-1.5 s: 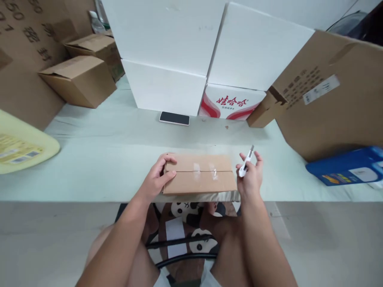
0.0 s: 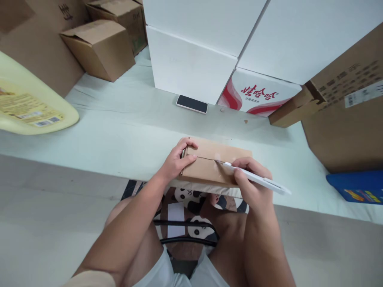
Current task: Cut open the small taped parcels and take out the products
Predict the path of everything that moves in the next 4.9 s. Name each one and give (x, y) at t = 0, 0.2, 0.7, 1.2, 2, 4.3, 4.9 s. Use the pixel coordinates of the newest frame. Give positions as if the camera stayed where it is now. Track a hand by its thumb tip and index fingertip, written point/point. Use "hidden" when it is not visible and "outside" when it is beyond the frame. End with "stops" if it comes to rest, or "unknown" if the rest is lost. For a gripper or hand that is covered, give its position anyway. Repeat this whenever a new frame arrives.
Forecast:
small brown cardboard parcel: (215, 162) (216, 164) (214, 163) (208, 161) (216, 159) (196, 151) (149, 116)
white utility knife: (253, 177) (261, 180) (288, 173) (243, 158) stops
white and teal product box: hidden hidden hidden hidden (231, 164) (210, 140) (255, 78)
left hand: (196, 157)/(195, 150) (196, 155)/(195, 149) (198, 149)/(193, 141) (190, 140)/(193, 146) (179, 138)/(187, 152) (217, 131)/(201, 131) (279, 54)/(229, 37)
right hand: (236, 170)/(232, 171) (246, 171)/(243, 173) (289, 165)/(281, 162) (251, 160)/(247, 153) (268, 184)/(244, 168) (210, 179)/(232, 145) (211, 161)/(225, 142)

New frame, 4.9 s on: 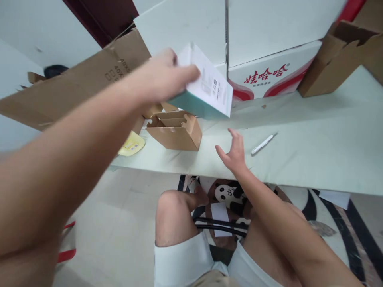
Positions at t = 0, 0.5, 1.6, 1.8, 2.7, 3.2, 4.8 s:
small brown cardboard parcel: (175, 132) (175, 132) (175, 132) (175, 132) (175, 132) (175, 132) (167, 119)
white and teal product box: (202, 84) (245, 112) (239, 85) (277, 104) (282, 89) (284, 81) (284, 81)
left hand: (194, 73)/(178, 75) (237, 90)/(235, 104) (223, 97)/(228, 91) (237, 131)/(240, 127) (249, 154)/(236, 156) (245, 160)/(245, 167) (254, 165)/(246, 170)
right hand: (215, 148)/(224, 130) (243, 132)/(264, 115) (234, 104)/(246, 98) (289, 111)/(291, 112) unknown

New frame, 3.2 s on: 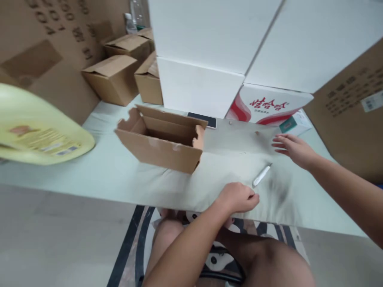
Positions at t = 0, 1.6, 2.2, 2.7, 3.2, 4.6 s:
small brown cardboard parcel: (163, 140) (171, 125) (228, 136) (319, 141) (324, 140) (311, 115)
left hand: (255, 196)/(250, 203) (269, 207)/(256, 210) (262, 204)/(250, 208) (263, 203)/(251, 208) (258, 194)/(250, 204) (201, 155)/(197, 165)
right hand: (274, 138)/(275, 137) (202, 137)/(207, 130) (263, 145)/(264, 142) (349, 174)/(339, 164) (357, 159)/(345, 154) (194, 120)/(191, 118)

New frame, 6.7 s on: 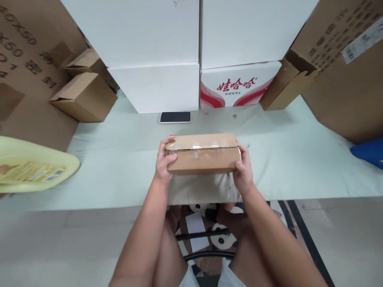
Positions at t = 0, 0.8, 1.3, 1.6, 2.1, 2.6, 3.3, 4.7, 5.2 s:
white utility knife: hidden (335, 168) (278, 202) (264, 197) (262, 195) (257, 192) (252, 149) hidden hidden
small brown cardboard parcel: (203, 154) (214, 163) (221, 167) (221, 166) (218, 166) (217, 166) (215, 165) (216, 166) (208, 159)
left hand: (175, 156)/(171, 140) (192, 170)/(181, 159) (196, 172)/(188, 160) (195, 172)/(188, 160) (195, 171)/(188, 160) (195, 171)/(187, 159) (186, 162)/(179, 149) (172, 168)/(165, 172) (163, 176)/(158, 177)
right hand: (237, 159)/(234, 145) (309, 161)/(307, 139) (251, 189)/(237, 185) (235, 183)/(226, 188) (232, 181)/(227, 185) (231, 176)/(225, 177) (253, 156)/(249, 147) (231, 168)/(230, 171) (210, 169)/(197, 147)

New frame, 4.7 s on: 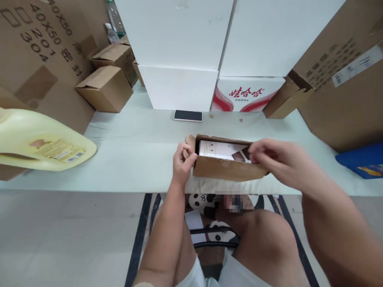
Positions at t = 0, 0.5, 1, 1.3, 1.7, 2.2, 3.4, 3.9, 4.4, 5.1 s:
small brown cardboard parcel: (226, 159) (223, 151) (171, 136) (159, 130) (163, 131) (163, 131) (163, 131) (163, 131) (163, 131) (245, 131)
white Super Meal biscuit box: (223, 151) (220, 147) (307, 110) (244, 151) (234, 156) (215, 152) (288, 131) (282, 118) (276, 105) (276, 105)
left hand: (197, 152)/(189, 156) (187, 159)/(184, 160) (143, 149)/(140, 159) (166, 158)/(157, 161) (221, 160)/(223, 157) (213, 154)/(199, 147) (208, 160)/(207, 152) (208, 165)/(206, 154) (215, 166)/(211, 154) (213, 167)/(211, 156)
right hand: (250, 153)/(248, 157) (225, 158)/(214, 140) (321, 140)/(283, 125) (237, 162)/(224, 161) (231, 162)/(217, 169) (229, 165)/(231, 152) (300, 136)/(303, 140) unknown

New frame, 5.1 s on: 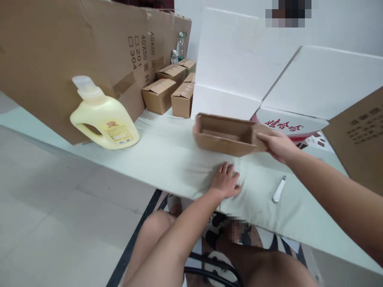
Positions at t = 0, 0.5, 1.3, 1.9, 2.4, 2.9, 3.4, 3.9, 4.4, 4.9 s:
white utility knife: (279, 189) (279, 189) (279, 189) (279, 189) (279, 189) (280, 187) (281, 185) (281, 184) (275, 179) (367, 207)
small brown cardboard parcel: (288, 159) (375, 181) (331, 134) (323, 137) stops
small brown cardboard parcel: (183, 99) (183, 99) (183, 99) (183, 99) (183, 99) (179, 102) (180, 126) (226, 163) (244, 176) (261, 184)
left hand: (239, 186)/(237, 174) (239, 181)/(239, 172) (236, 181)/(236, 171) (233, 173)/(232, 164) (214, 161)/(212, 151) (210, 157)/(208, 151) (175, 144)/(172, 141) (205, 147)/(204, 137) (224, 161)/(224, 145) (236, 173)/(231, 159)

